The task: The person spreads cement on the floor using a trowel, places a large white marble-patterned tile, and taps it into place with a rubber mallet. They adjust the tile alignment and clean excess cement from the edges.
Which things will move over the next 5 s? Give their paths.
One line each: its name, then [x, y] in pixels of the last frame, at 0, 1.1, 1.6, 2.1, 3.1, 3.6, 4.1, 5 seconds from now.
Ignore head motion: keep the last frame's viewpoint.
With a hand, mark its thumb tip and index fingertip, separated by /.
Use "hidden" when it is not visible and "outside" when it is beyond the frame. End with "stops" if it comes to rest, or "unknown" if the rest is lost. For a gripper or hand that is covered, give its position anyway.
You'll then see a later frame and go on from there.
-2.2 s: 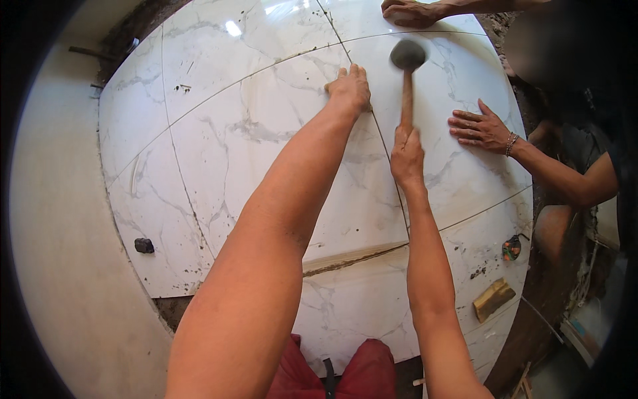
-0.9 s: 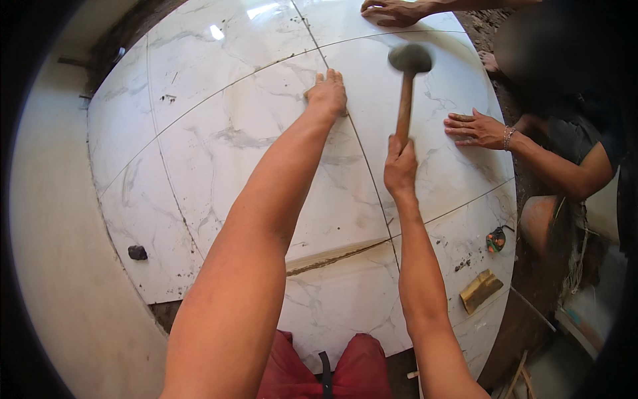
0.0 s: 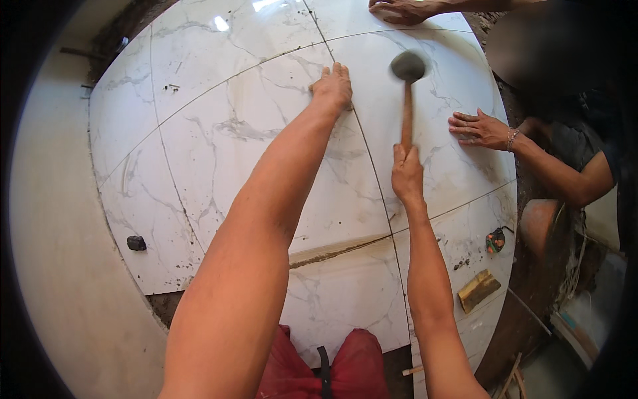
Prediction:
rubber mallet with wooden handle: [408, 102] [410, 86] [424, 91] [421, 89] [406, 61] [431, 64] [412, 87] [461, 92]
left hand: [347, 109]/[341, 67] [341, 100]/[335, 63] [330, 92]/[328, 67] [309, 62]/[318, 36] [336, 58]/[319, 44] stops
right hand: [400, 142]/[410, 146] [391, 126]/[394, 133] [386, 133]/[396, 135] [387, 131]/[395, 132] [390, 105]/[397, 105] [413, 112]/[409, 121] [417, 125]/[409, 136] [421, 140]/[426, 139]

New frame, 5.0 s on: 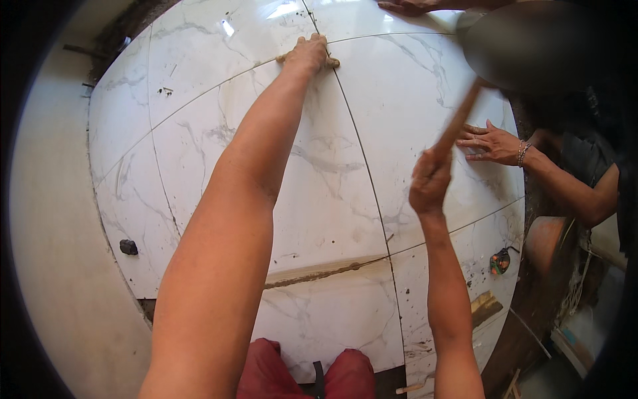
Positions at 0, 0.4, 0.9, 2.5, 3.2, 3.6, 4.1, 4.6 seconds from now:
rubber mallet with wooden handle: [470, 100] [411, 101] [442, 106] [406, 71] [433, 106] [460, 188] [419, 82] [428, 358]
left hand: [335, 62]/[320, 45] [333, 62]/[317, 45] [328, 84]/[320, 59] [330, 66]/[324, 42] [322, 65]/[316, 43] [327, 67]/[322, 46] [333, 90]/[324, 67] [321, 236]/[319, 210]
right hand: [424, 151]/[430, 151] [409, 154]/[415, 157] [408, 152]/[410, 157] [395, 129]/[406, 132] [420, 182]/[420, 185] [411, 264]/[413, 255] [395, 159]/[401, 159] [399, 360]/[404, 362]

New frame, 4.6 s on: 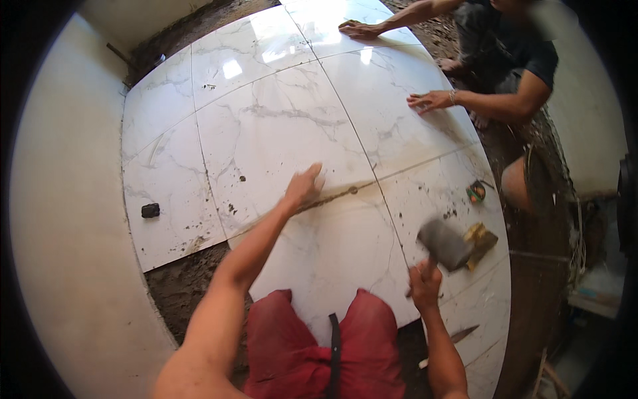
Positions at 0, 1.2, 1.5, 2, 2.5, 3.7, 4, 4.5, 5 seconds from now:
rubber mallet with wooden handle: [435, 259] [406, 322] [417, 269] [406, 171] [382, 78] [415, 361] [422, 283] [371, 243] [398, 251]
left hand: [322, 181]/[320, 165] [342, 107]/[335, 90] [342, 112]/[336, 95] [347, 95]/[334, 80] [349, 98]/[332, 81] [331, 294]/[334, 251] [340, 280]/[324, 237] [336, 282]/[327, 241] [336, 281]/[323, 243]
right hand: [408, 267]/[414, 273] [393, 341]/[395, 341] [403, 304]/[407, 297] [381, 67]/[389, 54] [380, 89]/[382, 90] [400, 379]/[404, 376] [405, 310]/[418, 293] [364, 269]/[371, 262] [386, 276]/[392, 263]

